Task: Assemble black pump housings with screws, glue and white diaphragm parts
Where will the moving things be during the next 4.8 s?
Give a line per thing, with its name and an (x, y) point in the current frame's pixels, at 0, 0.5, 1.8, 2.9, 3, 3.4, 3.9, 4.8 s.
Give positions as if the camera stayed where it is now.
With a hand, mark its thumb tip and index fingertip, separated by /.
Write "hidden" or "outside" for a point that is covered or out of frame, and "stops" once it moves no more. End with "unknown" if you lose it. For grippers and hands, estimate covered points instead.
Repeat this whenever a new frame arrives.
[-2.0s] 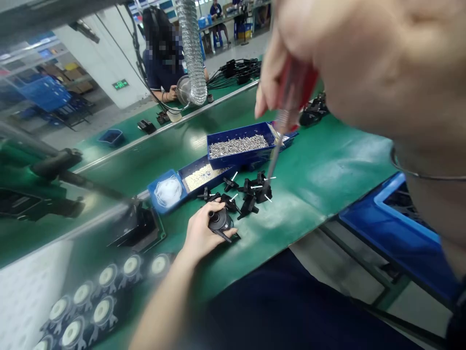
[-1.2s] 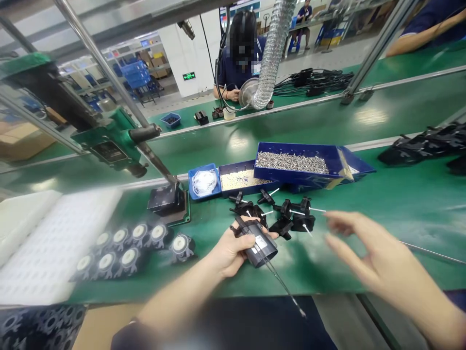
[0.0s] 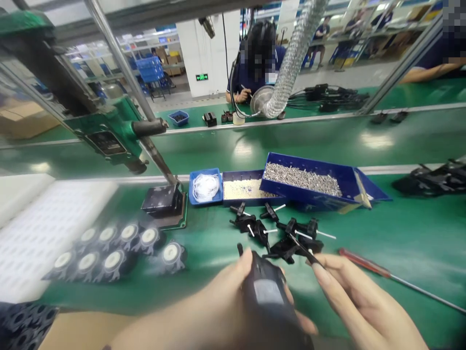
black pump housing: (268, 299) (268, 281) (263, 277) (255, 269) (254, 267) (246, 252) (248, 247) (252, 256)
black tweezers: (313, 260) (306, 272) (289, 272) (267, 278) (268, 279) (260, 275) hidden hidden
left hand: (244, 243)/(291, 284) (246, 237)/(290, 281) (250, 239)/(268, 258) (256, 261)/(251, 243) (263, 268)/(251, 240) (266, 271)/(251, 233) (260, 268)/(263, 239) (265, 274)/(266, 246)
right hand: (317, 273)/(309, 258) (307, 283)/(293, 263) (301, 278)/(279, 265) (285, 300)/(272, 285) (283, 299)/(271, 281) (269, 281)/(267, 275) (259, 274)/(254, 270) (261, 282)/(261, 276)

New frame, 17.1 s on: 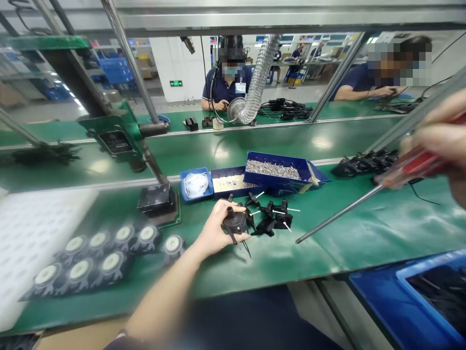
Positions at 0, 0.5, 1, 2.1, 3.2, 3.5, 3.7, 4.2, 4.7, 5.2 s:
black pump housing: (236, 223) (239, 222) (238, 221) (232, 220) (230, 219) (230, 217) (230, 217) (229, 219) (229, 224) (241, 234)
black tweezers: (246, 247) (256, 252) (258, 247) (266, 235) (255, 235) (254, 234) (250, 235) (244, 227) (278, 200) (272, 224)
left hand: (249, 237)/(244, 210) (250, 230)/(242, 207) (247, 222)/(238, 206) (241, 227)/(234, 207) (229, 221)/(230, 205) (226, 219)/(230, 206) (223, 218)/(231, 207) (228, 223)/(228, 205) (241, 227)/(235, 215) (237, 223)/(249, 227)

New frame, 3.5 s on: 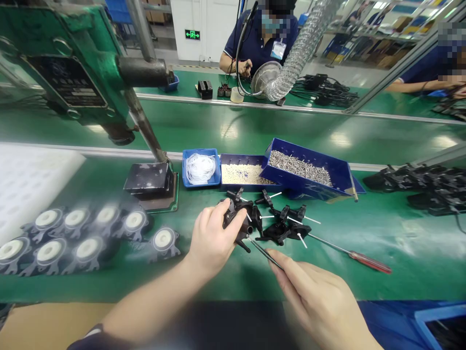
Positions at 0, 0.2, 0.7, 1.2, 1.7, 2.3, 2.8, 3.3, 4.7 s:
black pump housing: (240, 224) (239, 223) (236, 223) (237, 233) (250, 249) stops
black tweezers: (271, 259) (264, 256) (258, 246) (316, 220) (295, 244) (289, 249) (278, 248) (287, 257) (291, 266)
left hand: (233, 224)/(242, 210) (229, 222)/(243, 211) (234, 226)/(238, 206) (252, 239)/(245, 221) (248, 236)/(261, 240) (246, 228)/(262, 244) (247, 228)/(259, 240) (249, 229)/(261, 241) (253, 233)/(258, 238)
right hand: (282, 266)/(269, 253) (277, 266)/(266, 251) (286, 275)/(267, 250) (318, 225)/(320, 210) (293, 243)/(285, 237) (290, 254)/(279, 243) (291, 257)/(279, 242) (292, 260)/(277, 245) (294, 265)/(277, 249)

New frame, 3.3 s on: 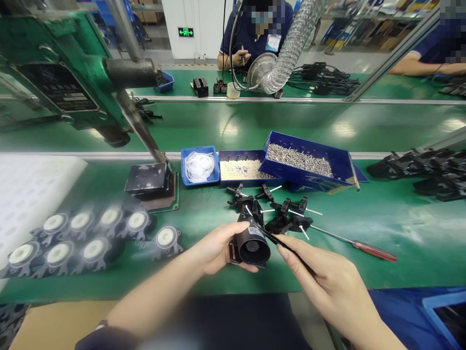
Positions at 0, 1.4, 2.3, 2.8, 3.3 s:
black pump housing: (251, 243) (251, 244) (251, 242) (251, 242) (246, 234)
black tweezers: (287, 249) (290, 257) (286, 242) (281, 240) (282, 252)
left hand: (249, 223)/(261, 235) (252, 227)/(258, 232) (247, 218)/(261, 235) (250, 222)/(255, 229) (248, 223)/(246, 214)

